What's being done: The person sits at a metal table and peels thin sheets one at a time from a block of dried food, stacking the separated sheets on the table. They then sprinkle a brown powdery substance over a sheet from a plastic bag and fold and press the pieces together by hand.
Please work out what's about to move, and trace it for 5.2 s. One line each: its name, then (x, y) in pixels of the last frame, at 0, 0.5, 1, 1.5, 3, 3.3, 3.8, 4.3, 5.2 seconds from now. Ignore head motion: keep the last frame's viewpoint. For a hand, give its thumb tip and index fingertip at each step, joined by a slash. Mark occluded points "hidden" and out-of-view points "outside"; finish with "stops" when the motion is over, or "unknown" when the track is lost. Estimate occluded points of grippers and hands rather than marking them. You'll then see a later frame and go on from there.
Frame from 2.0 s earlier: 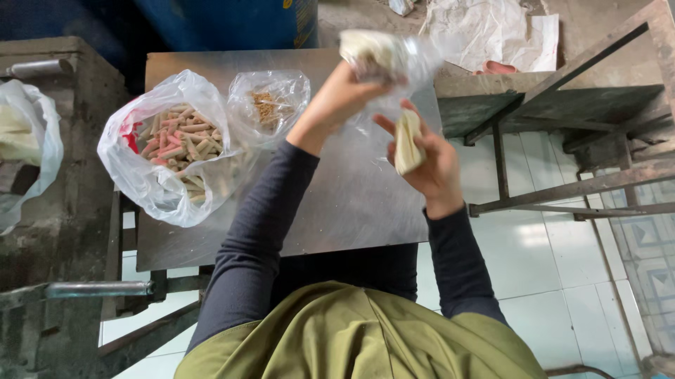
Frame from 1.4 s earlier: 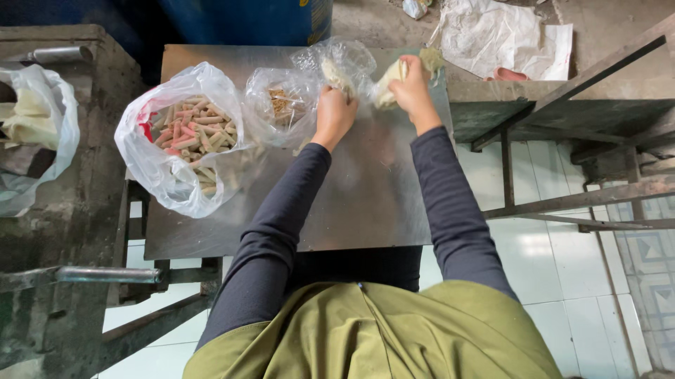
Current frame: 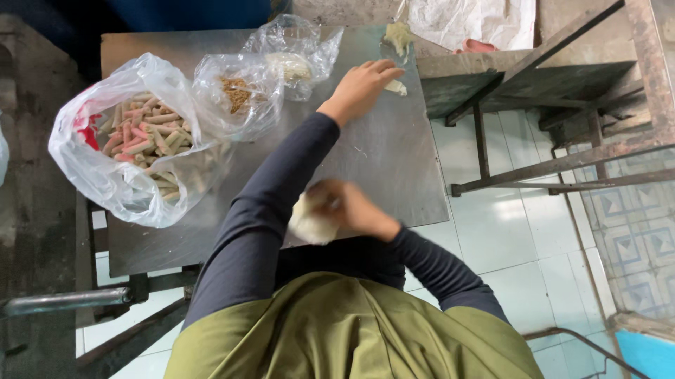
thick stack of pale sheets: (313, 218) (459, 114) (425, 162) (327, 131) (281, 118) (285, 119) (282, 117) (292, 111) (289, 119)
small pale sheet scrap: (395, 87) (362, 86) (330, 84) (300, 83) stops
thin pale sheet: hidden hidden hidden hidden hidden hidden hidden (303, 99) (334, 72)
left hand: (387, 79)/(418, 60) (354, 63)/(354, 65) (285, 98)/(292, 97) (330, 143)/(335, 114) (294, 129)/(303, 106) (299, 129)/(304, 104) (291, 116)/(300, 100) (294, 114)/(300, 99) (280, 111)/(289, 106)
right hand: (316, 210)/(308, 195) (455, 116)/(463, 100) (429, 156)/(436, 140) (339, 130)/(343, 107) (297, 132)/(291, 118) (303, 126)/(299, 118) (293, 118)/(291, 113) (313, 100)/(312, 97) (343, 77)/(338, 71)

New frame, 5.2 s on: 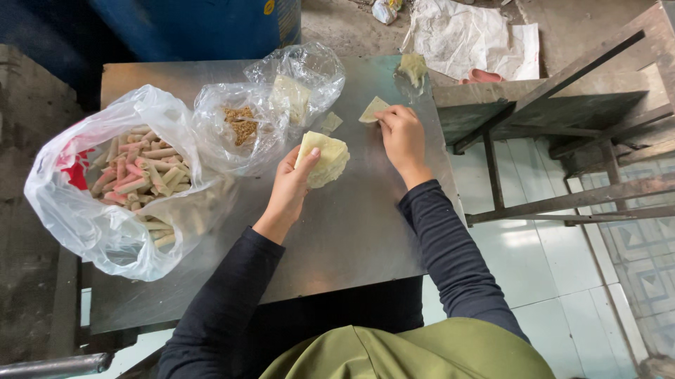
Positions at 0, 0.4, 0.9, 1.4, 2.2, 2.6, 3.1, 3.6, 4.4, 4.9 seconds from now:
thick stack of pale sheets: (324, 159) (325, 159) (332, 162) (336, 166) stops
thin pale sheet: hidden hidden hidden hidden hidden hidden hidden hidden (339, 159) (404, 106)
left hand: (316, 151)/(322, 145) (318, 150)/(324, 146) (294, 141)/(336, 146) (338, 165)/(342, 154) (330, 158)/(337, 152) (331, 159)/(337, 154) (302, 143)/(338, 149) (325, 150)/(345, 155) (341, 168)/(342, 151) (330, 157)/(341, 155)
right hand: (381, 115)/(376, 110) (384, 122)/(376, 118) (358, 157)/(355, 135) (348, 165)/(346, 154) (388, 124)/(377, 116) (387, 127)/(378, 119) (357, 157)/(359, 139) (346, 166)/(345, 162) (345, 149)/(346, 150) (410, 102)/(409, 97)

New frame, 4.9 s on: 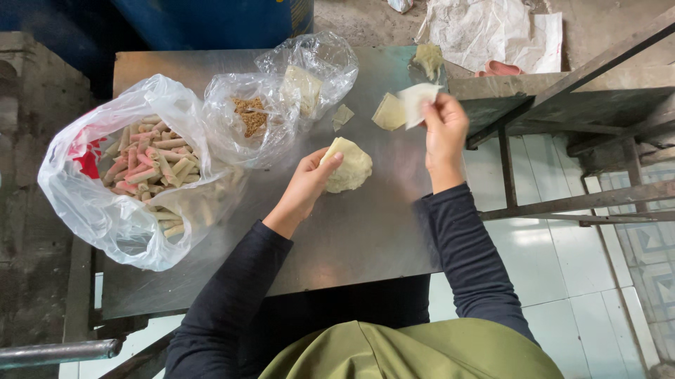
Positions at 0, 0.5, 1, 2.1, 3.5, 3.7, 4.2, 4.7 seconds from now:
thin pale sheet: (418, 103) (394, 115) (395, 115) (397, 116) hidden hidden hidden hidden
thin pale sheet: hidden hidden hidden (354, 160) (397, 116) stops
left hand: (339, 154)/(350, 153) (338, 154)/(350, 153) (338, 153)/(349, 151) (347, 162)/(355, 150) (356, 177)/(355, 149) (356, 178)/(355, 151) (356, 178)/(355, 160) (349, 162)/(354, 157)
right hand: (425, 99)/(424, 93) (403, 129)/(394, 125) (401, 132)/(394, 127) (363, 165)/(360, 162) (360, 174)/(362, 167) (364, 166)/(365, 163) (357, 180)/(351, 168) (395, 130)/(387, 125)

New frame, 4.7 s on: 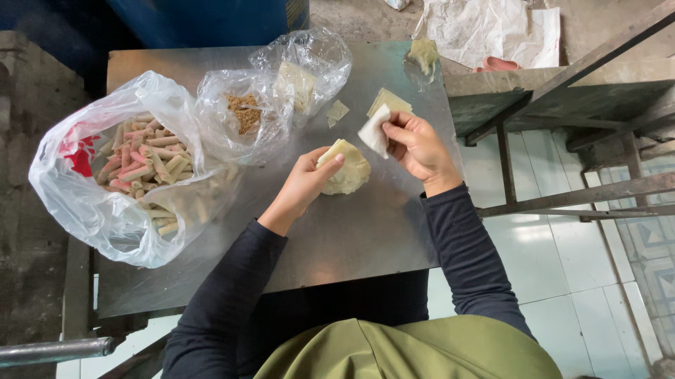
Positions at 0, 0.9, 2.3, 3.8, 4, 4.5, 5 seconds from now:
thin pale sheet: (376, 132) (389, 110) (391, 108) (391, 108) hidden hidden hidden
thin pale sheet: hidden hidden hidden (374, 138) (410, 103) (391, 109) (392, 111)
left hand: (342, 156)/(348, 152) (338, 153)/(345, 150) (329, 144)/(352, 155) (345, 166)/(354, 164) (337, 157)/(348, 156) (332, 150)/(342, 149) (333, 151)/(343, 148)
right hand: (388, 123)/(380, 118) (402, 125)/(389, 120) (359, 176)/(355, 168) (376, 133)/(376, 128) (416, 102)/(415, 93) (398, 124)/(390, 120) (396, 131)/(389, 127)

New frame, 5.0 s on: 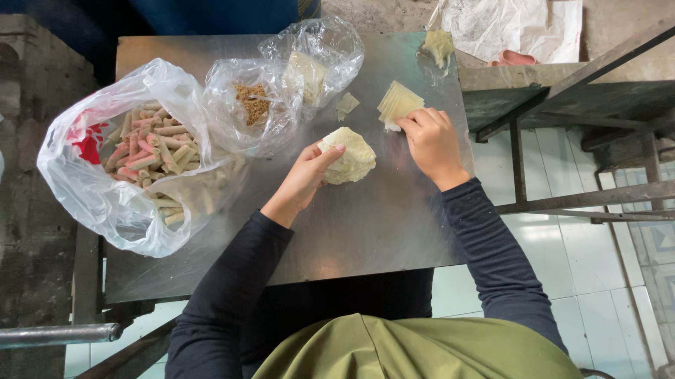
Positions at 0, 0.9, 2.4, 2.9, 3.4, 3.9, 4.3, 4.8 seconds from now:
thick stack of pale sheets: (347, 156) (362, 158) (362, 148) (348, 147) (346, 146) (350, 152) (341, 163) (342, 170)
thin pale sheet: hidden hidden (368, 150) (358, 159) (355, 156) (351, 161) (400, 122) (365, 166)
left hand: (340, 146)/(351, 143) (349, 160)/(363, 145) (349, 154)/(355, 127) (333, 142)/(338, 126) (324, 140)/(336, 138) (327, 140)/(346, 141) (334, 156)/(336, 136) (377, 174)/(373, 148)
right hand: (406, 127)/(398, 122) (364, 165)/(367, 151) (374, 147)/(376, 125) (385, 149)/(385, 131) (372, 163)/(371, 153) (368, 166)/(361, 161) (407, 121)/(401, 115) (380, 170)/(385, 159)

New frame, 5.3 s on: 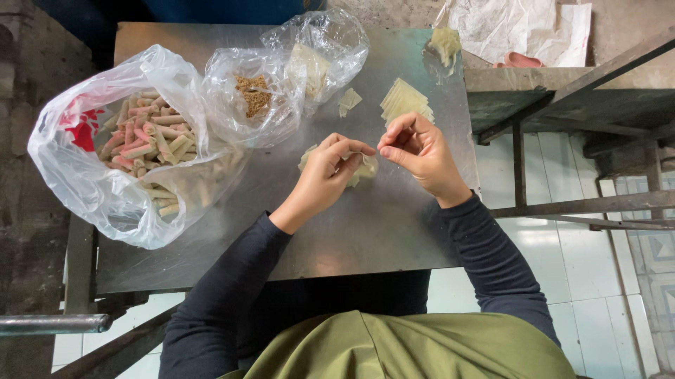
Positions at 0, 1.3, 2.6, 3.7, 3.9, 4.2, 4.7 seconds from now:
thin pale sheet: (365, 164) (358, 144) stops
left hand: (360, 156)/(370, 150) (350, 151)/(357, 137) (358, 161)/(360, 149) (357, 152)/(358, 150) (356, 151)/(358, 150) stops
right hand: (384, 150)/(391, 135) (361, 165)/(368, 150) (372, 154)/(370, 153) (371, 151)/(370, 151) (372, 152)/(370, 152) (375, 149)/(369, 148) (370, 151)/(372, 144)

